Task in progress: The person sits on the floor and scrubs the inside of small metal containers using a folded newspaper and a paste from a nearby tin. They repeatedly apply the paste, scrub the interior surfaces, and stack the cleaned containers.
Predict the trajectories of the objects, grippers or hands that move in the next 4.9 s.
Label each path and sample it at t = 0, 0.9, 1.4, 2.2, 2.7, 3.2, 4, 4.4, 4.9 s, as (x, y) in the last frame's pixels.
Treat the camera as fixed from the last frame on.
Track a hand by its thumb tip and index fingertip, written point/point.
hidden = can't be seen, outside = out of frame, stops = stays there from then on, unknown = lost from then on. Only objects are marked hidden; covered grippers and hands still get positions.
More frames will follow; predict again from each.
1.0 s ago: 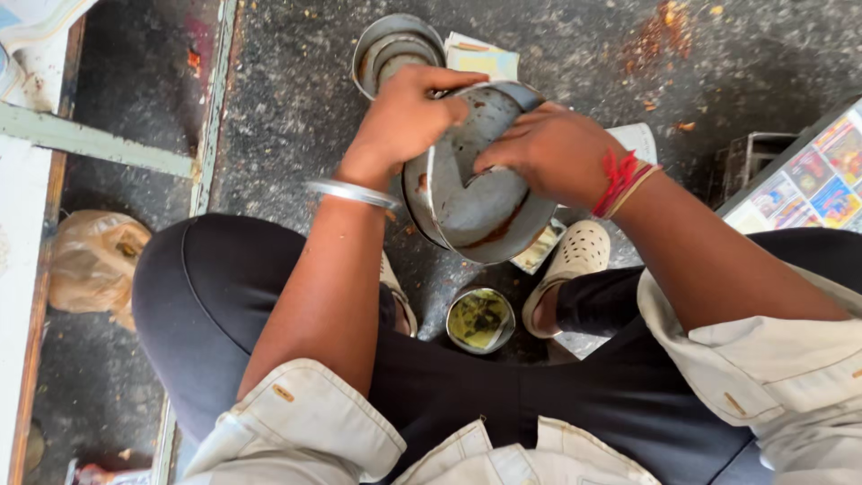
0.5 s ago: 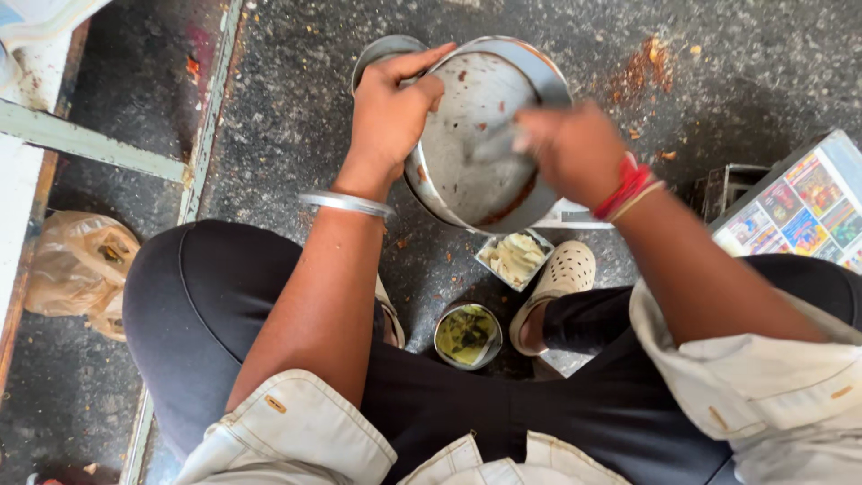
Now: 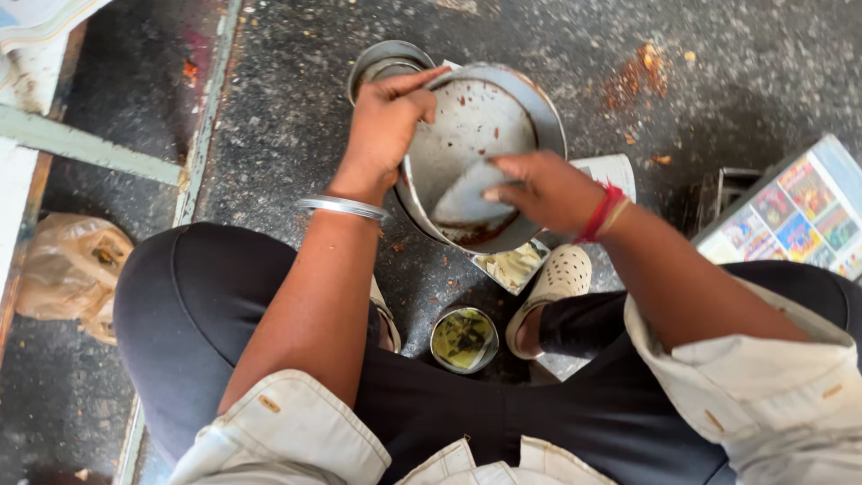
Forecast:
round metal cake pan: (480, 158) (457, 134) (460, 103) (458, 96) (460, 97) (460, 96) (463, 94) (442, 61) (374, 64)
flat metal scraper: (475, 194) (543, 96) (526, 108) (517, 121) (537, 85) (519, 111) (674, 3) (610, 64) (599, 69)
left hand: (429, 101)/(449, 70) (425, 83)/(431, 36) (403, 70)/(399, 20) (409, 60)/(400, 5) (413, 59)/(401, 15) (416, 59)/(404, 20) (380, 68)/(386, 19) (347, 60)/(345, 5) (294, 112)/(290, 67)
right hand: (486, 196)/(483, 174) (575, 105)/(571, 96) (548, 122)/(545, 98) (535, 133)/(528, 118) (556, 100)/(548, 82) (542, 128)/(547, 126) (672, 42)/(666, 32) (629, 91)/(623, 70) (613, 96)/(600, 68)

